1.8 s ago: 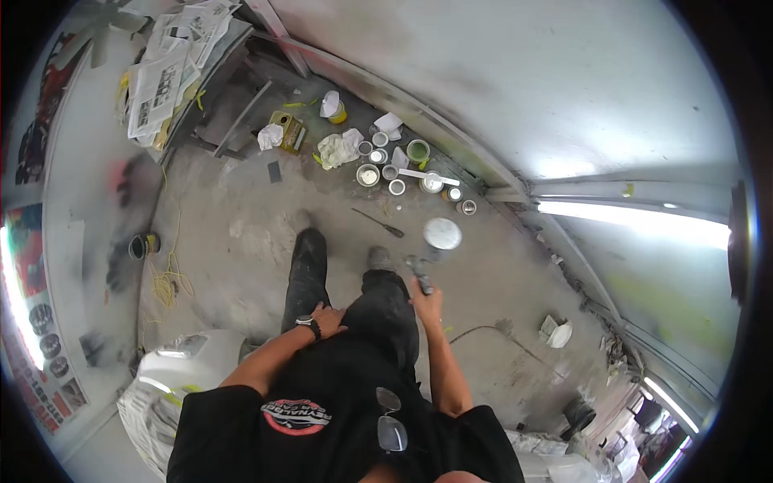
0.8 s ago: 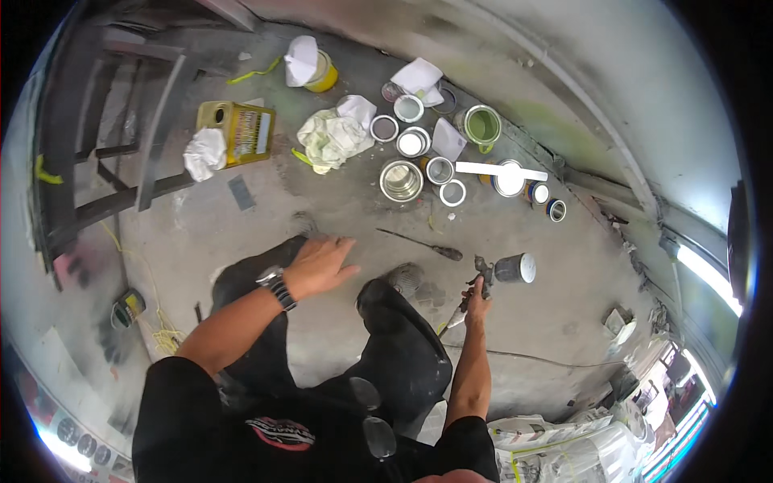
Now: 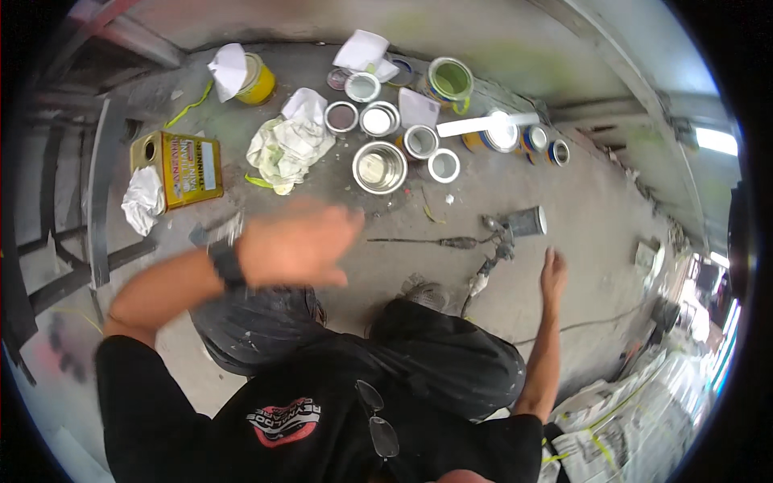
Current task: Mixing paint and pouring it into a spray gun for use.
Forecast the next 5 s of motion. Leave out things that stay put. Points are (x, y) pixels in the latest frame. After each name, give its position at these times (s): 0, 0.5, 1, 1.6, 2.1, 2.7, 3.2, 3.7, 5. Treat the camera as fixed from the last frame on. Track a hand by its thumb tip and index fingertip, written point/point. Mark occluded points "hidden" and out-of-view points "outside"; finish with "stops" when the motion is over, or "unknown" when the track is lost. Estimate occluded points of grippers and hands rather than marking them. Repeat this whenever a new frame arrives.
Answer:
large empty blue and yellow can: (379, 168) (379, 168) (384, 193) (306, 60) (307, 38) (312, 58) (317, 60) (308, 58) (308, 58)
left hand: (336, 276)/(354, 218) (387, 196)/(372, 132) (368, 217)/(372, 160) (322, 81)/(273, 29) (326, 57)/(273, 19) (319, 85)/(289, 38) (317, 91)/(300, 46) (357, 113)/(357, 74) (475, 136)/(470, 142)
right hand: (550, 247)/(550, 249) (495, 121)/(498, 117) (481, 116)/(483, 112) (458, 124)/(458, 107) (464, 130)/(463, 121) (466, 133)/(464, 116) (461, 132)/(465, 123) (465, 136)/(470, 128) (450, 108)/(456, 107)

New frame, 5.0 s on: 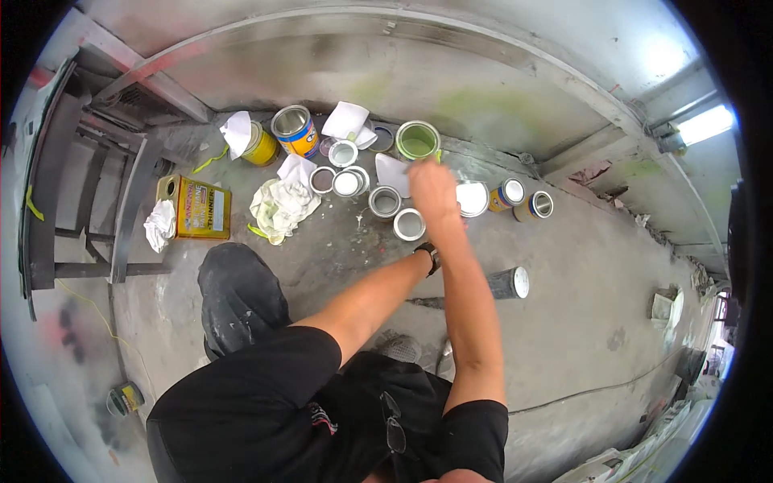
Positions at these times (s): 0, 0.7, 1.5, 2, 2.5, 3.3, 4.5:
flat metal stirring stick: hidden (478, 336) (438, 312) (442, 285) (377, 244) (297, 260) (291, 272)
small white-rimmed paint can: (409, 225) (409, 225) (421, 238) (377, 256) (355, 236) (327, 223) (330, 219)
left hand: (455, 201)/(455, 208) (362, 238)/(351, 226) (415, 241)/(406, 238) (369, 262)/(371, 259) (367, 251)/(338, 216) (331, 246)/(318, 188) (331, 238)/(314, 183)
right hand: (417, 174)/(423, 173) (512, 329)/(508, 318) (446, 314)/(453, 300) (450, 281)/(452, 275) (384, 241)/(389, 233) (335, 278)/(320, 236) (336, 279)/(310, 244)

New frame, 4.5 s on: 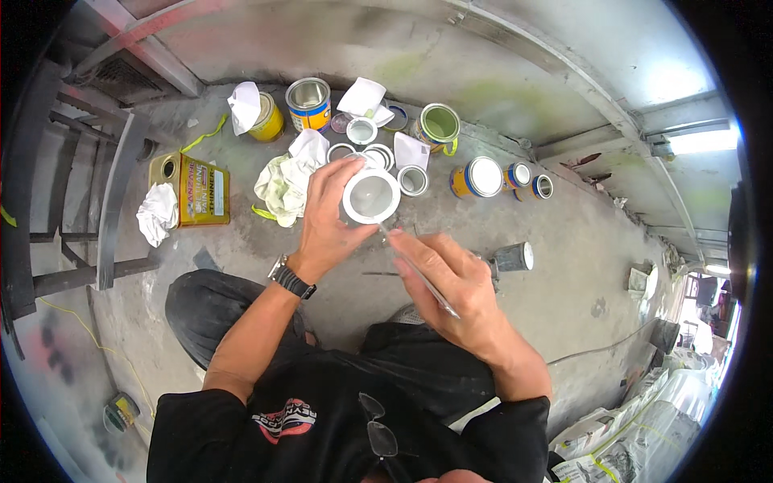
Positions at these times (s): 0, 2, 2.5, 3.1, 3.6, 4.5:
flat metal stirring stick: (417, 268) (444, 255) (483, 224) (457, 210) (396, 215) (406, 225)
small white-rimmed paint can: (371, 197) (381, 193) (365, 169) (360, 189) (365, 209) (371, 210)
left hand: (372, 217)/(363, 158) (380, 214)/(370, 158) (381, 188)/(347, 145) (376, 205)/(347, 166) (364, 234)/(335, 192) (183, 206)/(131, 215)
right hand: (414, 264)/(399, 230) (429, 254)/(423, 223) (545, 281)/(544, 239) (484, 219)/(477, 202) (399, 218)/(397, 205) (393, 227)/(389, 212)

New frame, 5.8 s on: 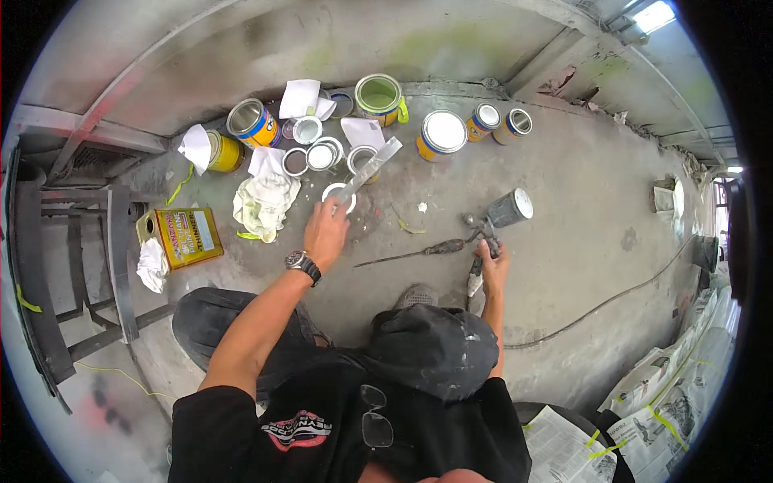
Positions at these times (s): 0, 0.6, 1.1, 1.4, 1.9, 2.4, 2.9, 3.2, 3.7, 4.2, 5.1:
metal spray gun with cup: (492, 225) (481, 233) (421, 273) (407, 260) (394, 270) (411, 274) (432, 256) (416, 234) (391, 203) (388, 195) (408, 276)
white spray gun cup lid: (523, 203) (515, 210) (415, 241) (373, 249) (358, 264) (297, 270) (300, 282) (296, 284) (293, 291) (283, 252) (274, 208)
left hand: (350, 232)/(346, 201) (356, 205)/(328, 184) (354, 208)/(313, 185) (384, 275)/(377, 217) (371, 282)/(357, 232) (315, 294)/(297, 243) (314, 309)/(303, 260) (316, 310)/(306, 261) (319, 315)/(309, 266) unknown
right hand: (481, 240)/(493, 237) (467, 255)/(467, 253) (425, 293)/(422, 263) (426, 287)/(415, 253) (411, 294)/(403, 266) (411, 298)/(412, 281) (426, 284)/(429, 269) (432, 263)/(437, 244) (452, 239)/(447, 206) (454, 232)/(451, 196) (465, 275)/(472, 265)

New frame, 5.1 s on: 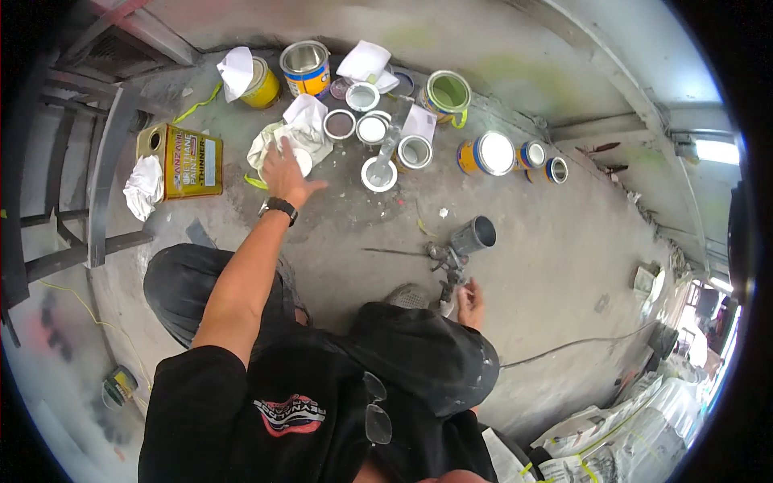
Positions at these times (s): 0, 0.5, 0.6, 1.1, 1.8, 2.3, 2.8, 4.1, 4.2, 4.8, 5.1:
flat metal stirring stick: (390, 140) (401, 145) (421, 159) (442, 220) (425, 231) (426, 232) (428, 235) (436, 229) (436, 240) (430, 230) (438, 219)
small white-rimmed paint can: (379, 174) (381, 186) (393, 200) (401, 217) (398, 210) (397, 209) (395, 202) (398, 204) (399, 205) (400, 214) (383, 214)
left hand: (327, 182)/(294, 142) (394, 199)/(374, 166) (400, 212)/(383, 176) (407, 233)/(397, 185) (406, 228)/(393, 179) (404, 227)/(394, 179) (403, 220)/(389, 173) (402, 220)/(393, 173) (403, 223)/(394, 175) (404, 234)/(397, 188) (388, 232)/(378, 190)
right hand: (458, 287)/(466, 279) (466, 235)/(467, 220) (447, 213)/(452, 198) (427, 217)/(435, 216) (421, 234)/(416, 213) (423, 238)/(414, 215) (425, 245)/(414, 215) (429, 235)/(419, 209) (430, 234)/(421, 207) (433, 244)/(424, 223) (426, 230)/(431, 199)

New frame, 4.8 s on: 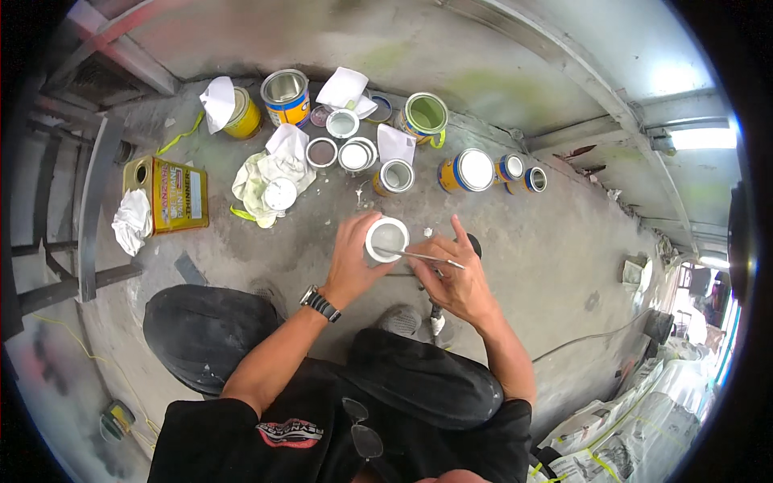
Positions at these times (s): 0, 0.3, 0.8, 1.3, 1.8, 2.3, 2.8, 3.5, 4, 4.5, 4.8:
flat metal stirring stick: (418, 256) (417, 247) (323, 191) (280, 192) (286, 186) (291, 182) (352, 202) (410, 258) (407, 257) (400, 251) (405, 243)
small white-rimmed paint can: (386, 239) (367, 242) (323, 224) (322, 221) (330, 222) (332, 226) (363, 242) (374, 237) stops
small yellow can with grey paint: (395, 178) (395, 178) (394, 179) (386, 196) (440, 170) (395, 174) stops
left hand: (392, 257)/(381, 213) (376, 257)/(362, 216) (341, 237)/(311, 206) (340, 234)/(309, 206) (348, 235)/(319, 207) (348, 240)/(321, 210) (367, 257)/(355, 220) (379, 254)/(368, 211) (376, 256)/(366, 212) unknown
right hand: (421, 266)/(411, 247) (413, 252)/(415, 221) (381, 199)/(409, 167) (378, 210)/(399, 174) (415, 193)/(463, 151) (381, 187)/(410, 154) (388, 226)/(405, 190) (400, 259)/(393, 239) (393, 256)/(390, 242) stops

